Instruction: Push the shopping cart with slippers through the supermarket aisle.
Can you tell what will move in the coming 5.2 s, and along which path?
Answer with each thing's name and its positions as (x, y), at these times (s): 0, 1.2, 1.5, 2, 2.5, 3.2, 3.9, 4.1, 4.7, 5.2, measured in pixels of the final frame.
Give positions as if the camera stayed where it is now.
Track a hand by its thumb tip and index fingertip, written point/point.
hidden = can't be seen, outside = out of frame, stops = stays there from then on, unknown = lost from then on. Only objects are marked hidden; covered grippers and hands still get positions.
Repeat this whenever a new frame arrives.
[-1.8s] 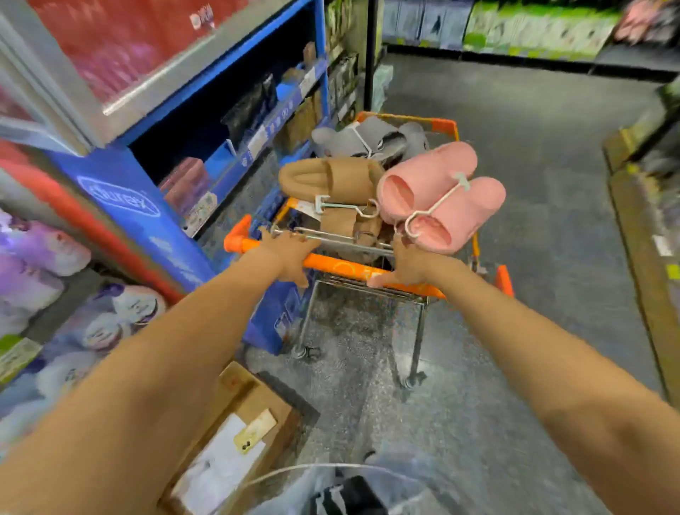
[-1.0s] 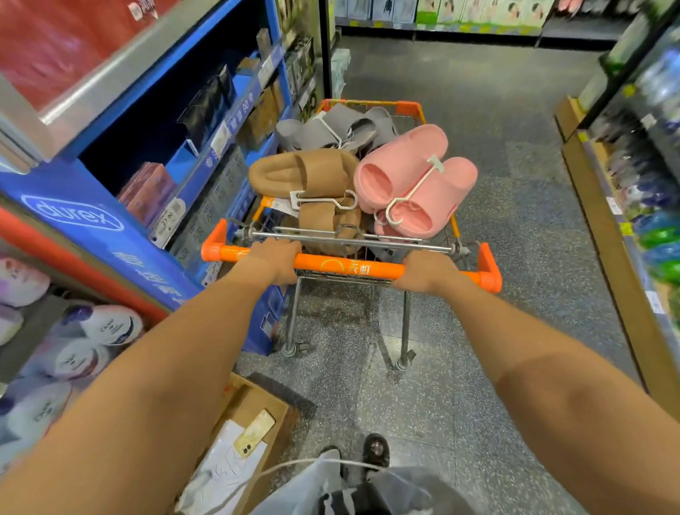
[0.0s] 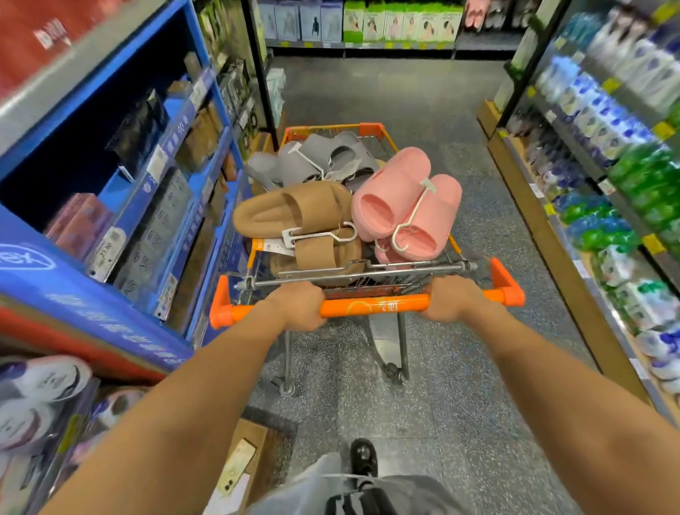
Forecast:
orange shopping cart: (353, 244) (412, 250) (435, 238) (468, 207) (481, 144) (482, 77) (467, 31) (459, 18) outside outside
left hand: (321, 317)/(310, 317) (345, 312)/(328, 304) (370, 299)/(352, 294) (409, 264)/(393, 259) (432, 193)/(417, 188) (447, 114)/(438, 106) (439, 62)/(434, 57) (433, 46)/(429, 42) (429, 15)/(424, 11) (429, 1)/outside
right hand: (418, 311)/(433, 309) (469, 328)/(482, 330) (491, 312)/(505, 312) (521, 269)/(536, 267) (526, 192)/(536, 190) (517, 113)/(526, 109) (494, 60)/(504, 54) (484, 46)/(493, 42) (471, 19)/(477, 15) (468, 3)/outside

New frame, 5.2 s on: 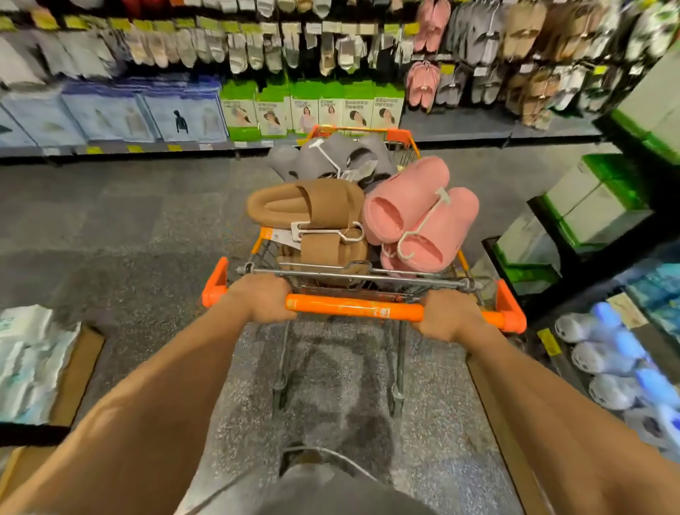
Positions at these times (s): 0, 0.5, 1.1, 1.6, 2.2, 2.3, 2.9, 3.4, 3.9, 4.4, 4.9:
orange shopping cart: (361, 250) (377, 194) (408, 155) (443, 138) (500, 125) (511, 128) (593, 135) (651, 150) outside outside outside
left hand: (295, 312)/(278, 313) (314, 199)/(302, 190) (352, 130)/(342, 125) (396, 94)/(389, 87) (459, 69)/(452, 69) (471, 69)/(464, 68) (556, 63)/(551, 57) (616, 65)/(612, 59) (656, 69)/(654, 62) (677, 60)/(671, 65) outside
right hand: (416, 319)/(432, 317) (406, 218)/(416, 216) (424, 149)/(431, 146) (456, 116)/(463, 121) (506, 89)/(512, 91) (516, 87)/(521, 93) (597, 83)/(602, 91) (651, 86)/(652, 91) outside outside outside

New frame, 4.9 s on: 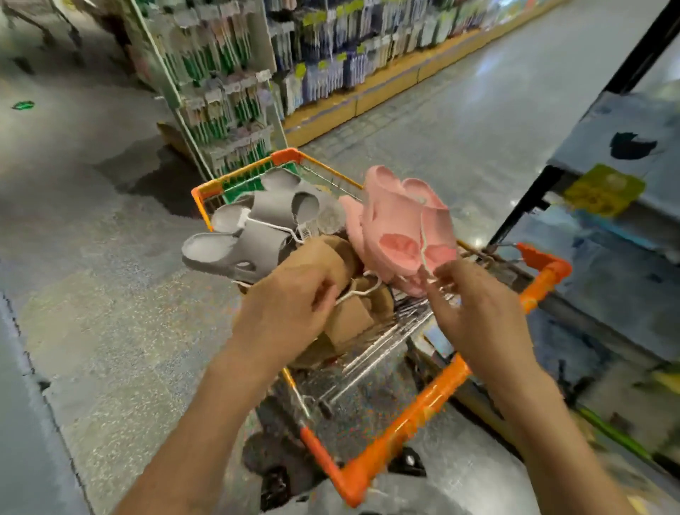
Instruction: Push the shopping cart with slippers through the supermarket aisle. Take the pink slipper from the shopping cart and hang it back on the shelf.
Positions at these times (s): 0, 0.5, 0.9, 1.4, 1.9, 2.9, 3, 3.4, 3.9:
left hand: (337, 287)/(327, 291) (244, 311)/(244, 311) (336, 198)/(337, 192) (432, 213)/(438, 196) (429, 207)/(429, 201) unknown
right hand: (426, 282)/(437, 278) (363, 334)/(368, 333) (414, 253)/(442, 250) (437, 258)/(453, 283) (433, 272)/(441, 281) unknown

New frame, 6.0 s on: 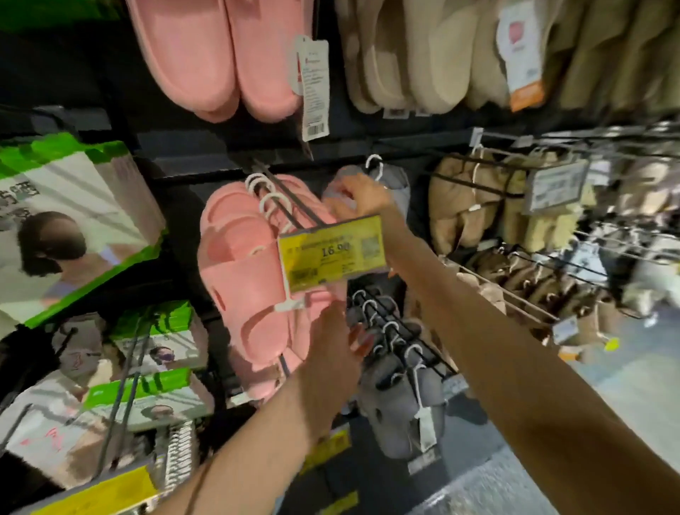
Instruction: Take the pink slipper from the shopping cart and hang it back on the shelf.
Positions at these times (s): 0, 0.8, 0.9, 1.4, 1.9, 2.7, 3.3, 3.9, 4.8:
pair of pink slippers: (274, 281) hidden hidden hidden hidden hidden hidden hidden (342, 218)
left hand: (348, 304)/(356, 303) outside outside unknown

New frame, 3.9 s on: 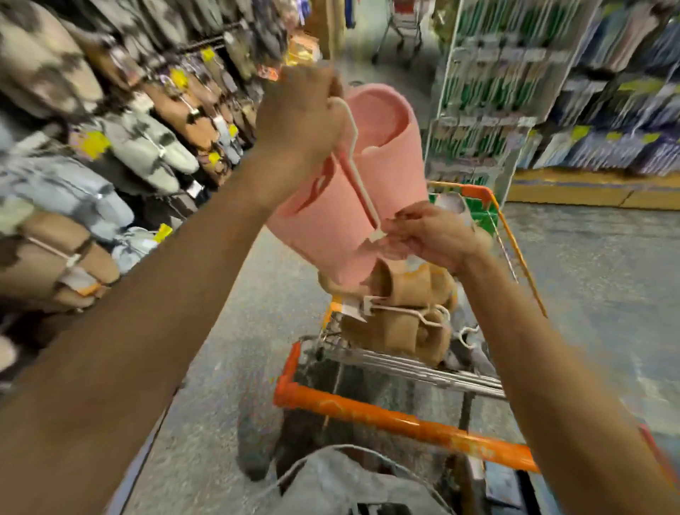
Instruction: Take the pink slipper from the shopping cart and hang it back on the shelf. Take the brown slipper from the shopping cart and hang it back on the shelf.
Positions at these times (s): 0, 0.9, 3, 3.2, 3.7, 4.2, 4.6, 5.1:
pair of pink slippers: (353, 186) outside hidden hidden hidden hidden hidden hidden
right hand: (383, 232)/(391, 233) outside unknown

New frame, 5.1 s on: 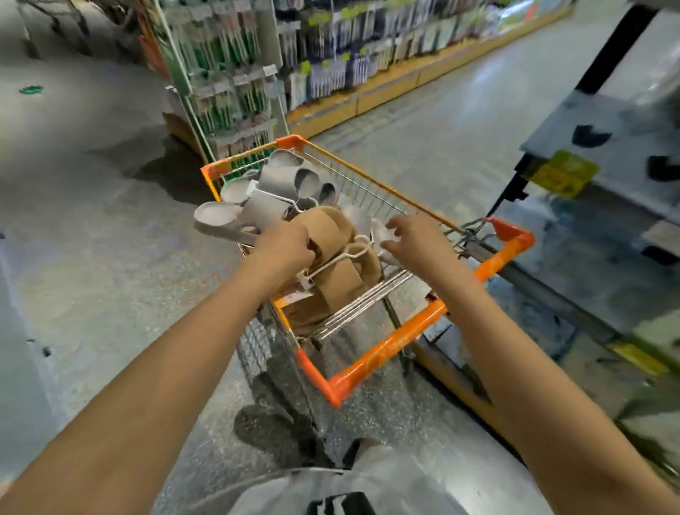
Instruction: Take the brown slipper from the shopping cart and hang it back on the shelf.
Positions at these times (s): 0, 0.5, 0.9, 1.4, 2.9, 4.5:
pair of brown slippers: (324, 265) (314, 261) (308, 264) (316, 254) hidden hidden
left hand: (305, 247)/(300, 250) (347, 238)/(343, 240) (351, 248)/(350, 240) (343, 225)/(340, 216) unknown
right hand: (381, 240)/(388, 226) (371, 236)/(370, 235) (365, 241)/(367, 250) (355, 197)/(348, 204) unknown

